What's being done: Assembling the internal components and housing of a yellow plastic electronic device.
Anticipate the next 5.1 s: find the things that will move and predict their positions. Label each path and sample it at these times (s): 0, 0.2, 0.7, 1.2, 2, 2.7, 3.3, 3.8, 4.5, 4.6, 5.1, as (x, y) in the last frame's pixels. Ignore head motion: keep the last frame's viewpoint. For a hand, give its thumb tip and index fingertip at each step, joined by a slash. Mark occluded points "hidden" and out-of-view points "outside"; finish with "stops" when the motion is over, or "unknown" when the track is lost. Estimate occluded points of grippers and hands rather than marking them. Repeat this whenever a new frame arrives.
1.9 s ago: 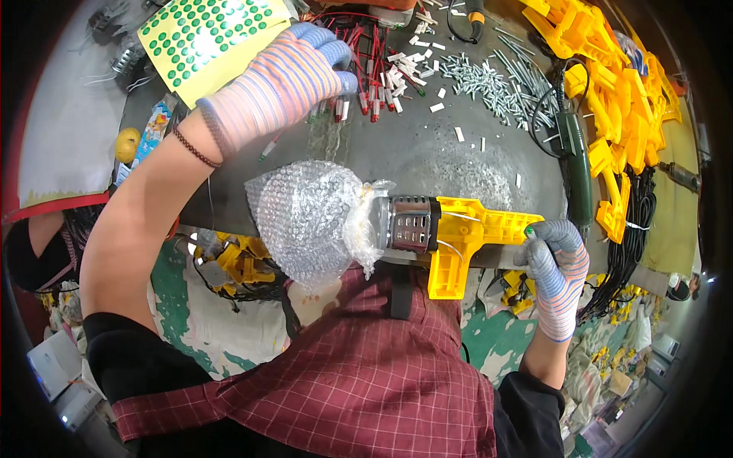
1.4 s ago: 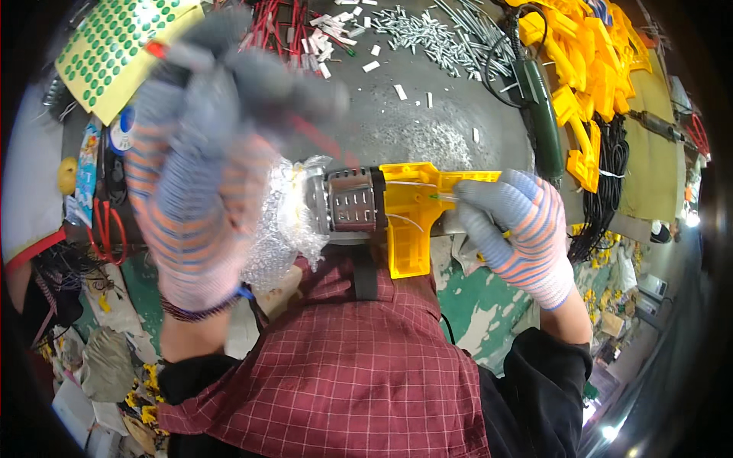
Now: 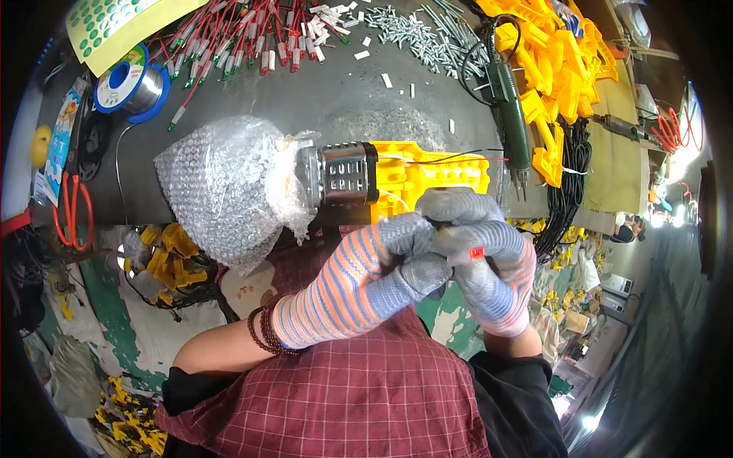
yellow device housing with bubble-wrapped metal head: (344, 174) (344, 174) (346, 179) (353, 183) (351, 183) (350, 179) (354, 172) (375, 177) (360, 175) stops
green indicator light with wires: (441, 159) (441, 159) (441, 159) (441, 159) (439, 162) (439, 143) (420, 160) (458, 173) (434, 158) (433, 153) (438, 148)
red indicator light with wires: (464, 252) (484, 232) hidden hidden hidden hidden (414, 169) (449, 177) (427, 157) (427, 148) (418, 148)
left hand: (441, 278)/(455, 260) (438, 287)/(435, 261) (361, 218)/(366, 141) (366, 217)/(368, 145) (368, 221)/(362, 143) (372, 212)/(358, 132) (376, 173)/(380, 144) (418, 178)/(419, 163) (394, 161)/(398, 147) (393, 161)/(397, 147) (397, 172)/(399, 151)
right hand: (449, 276)/(436, 254) (518, 216)/(503, 213) (440, 204)/(430, 173) (416, 198)/(424, 189) (408, 176)/(420, 154) (414, 168)/(417, 154) (440, 173)/(448, 153) (472, 183)/(478, 180) (440, 180)/(451, 156) (432, 173)/(442, 150) (429, 196)/(436, 177)

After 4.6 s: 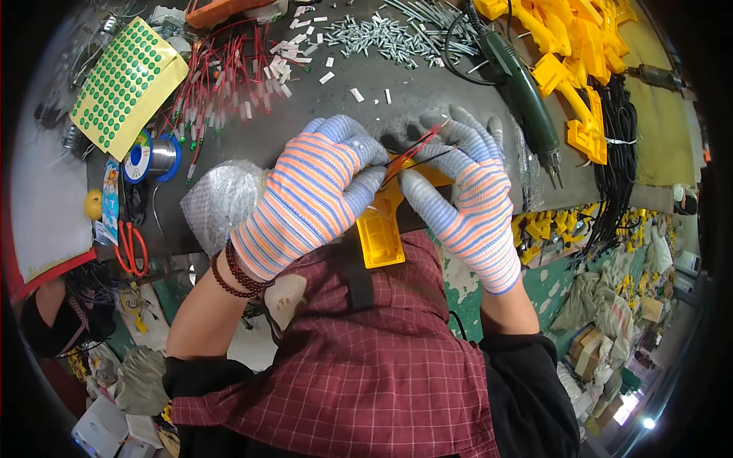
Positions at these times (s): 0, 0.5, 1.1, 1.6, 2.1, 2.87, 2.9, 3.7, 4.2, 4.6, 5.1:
yellow device housing with bubble-wrapped metal head: (349, 192) (352, 192) (334, 193) stops
red indicator light with wires: (407, 153) (394, 157) (368, 186) (380, 160) (347, 153) (351, 160) (352, 161) (378, 168) (380, 168) (379, 171) (378, 177)
left hand: (371, 176)/(374, 160) (376, 186)/(374, 165) (352, 194)/(343, 177) (344, 181)/(341, 167) (337, 160)/(334, 155) (342, 168)/(341, 152) (343, 168)/(343, 152) (362, 179)/(357, 165) (365, 176)/(362, 164) (364, 186)/(356, 166) (371, 192)/(364, 175)
right hand: (414, 181)/(421, 153) (413, 206)/(416, 185) (380, 202)/(373, 177) (382, 184)/(379, 171) (353, 177)/(353, 169) (382, 172)/(372, 145) (384, 174)/(373, 151) (396, 173)/(392, 151) (397, 170)/(392, 150) (407, 178)/(399, 155) (358, 76)/(364, 65)

